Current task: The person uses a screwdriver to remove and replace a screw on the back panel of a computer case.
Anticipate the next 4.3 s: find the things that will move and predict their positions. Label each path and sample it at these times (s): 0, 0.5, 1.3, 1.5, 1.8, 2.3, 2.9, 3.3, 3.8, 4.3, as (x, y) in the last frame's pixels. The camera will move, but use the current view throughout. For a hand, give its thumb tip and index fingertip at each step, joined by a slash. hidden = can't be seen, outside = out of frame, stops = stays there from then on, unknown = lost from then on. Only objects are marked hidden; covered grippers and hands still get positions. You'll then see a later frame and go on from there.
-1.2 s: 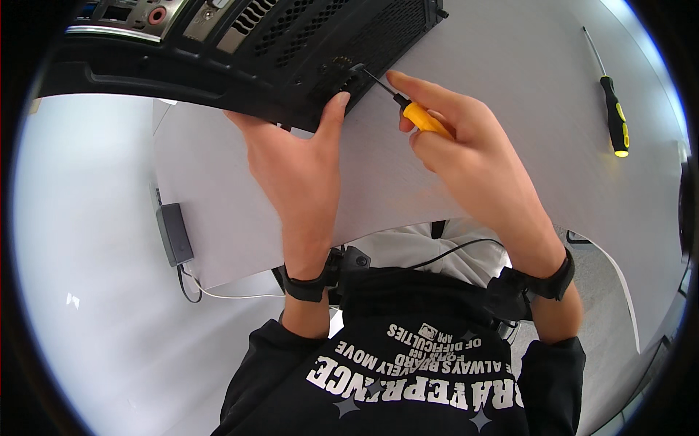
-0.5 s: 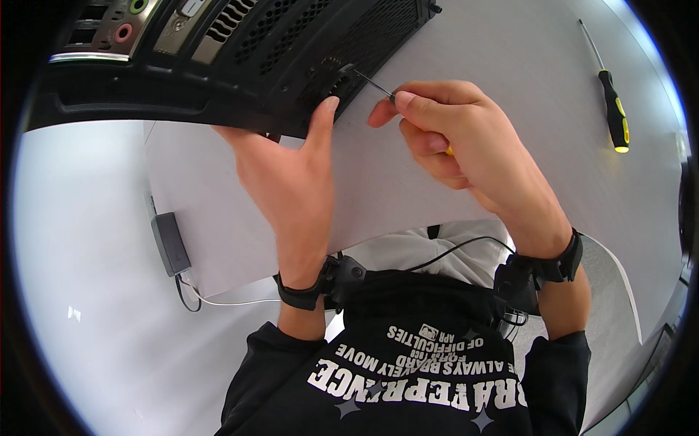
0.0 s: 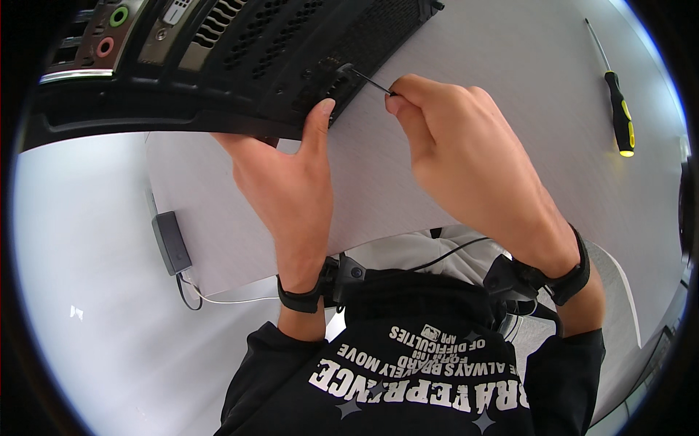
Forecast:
yellow-handled screwdriver: (398, 98) (402, 114) (453, 115) (441, 107) (423, 95) (444, 178) (424, 127) (420, 108) (417, 98) (417, 90)
left hand: (331, 99)/(240, 88) (335, 105)/(242, 89) (330, 104)/(233, 93) (338, 92)/(246, 82) (343, 78)/(257, 71) (331, 97)/(242, 86) (333, 91)/(247, 77) (336, 88)/(251, 80) stops
right hand: (403, 111)/(407, 115) (422, 151)/(429, 135) (438, 117)/(443, 113) (419, 98)/(411, 100) (408, 90)/(398, 77) (418, 177)/(414, 162) (431, 151)/(427, 108) (428, 128)/(424, 105) (427, 112)/(416, 93) (435, 94)/(412, 91)

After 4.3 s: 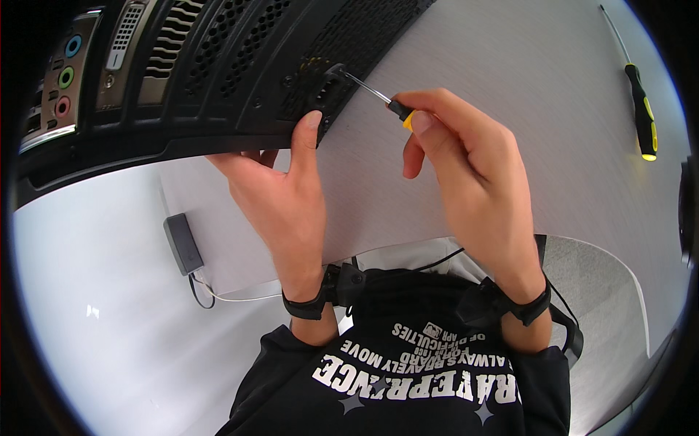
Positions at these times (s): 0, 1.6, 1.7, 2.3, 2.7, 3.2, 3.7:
yellow-handled screwdriver: (404, 112) (413, 103) (411, 107) (442, 123) (405, 104) (397, 98) (397, 105)
left hand: (317, 110)/(227, 107) (325, 96)/(211, 91) (324, 95)/(211, 90) (337, 109)/(224, 99) (323, 116)/(235, 100) (319, 115)/(240, 98) (318, 115)/(235, 95)
right hand: (423, 119)/(399, 112) (434, 108)/(420, 103) (429, 116)/(417, 107) (459, 111)/(416, 133) (424, 111)/(399, 109) (414, 113)/(403, 97) (414, 148)/(409, 85)

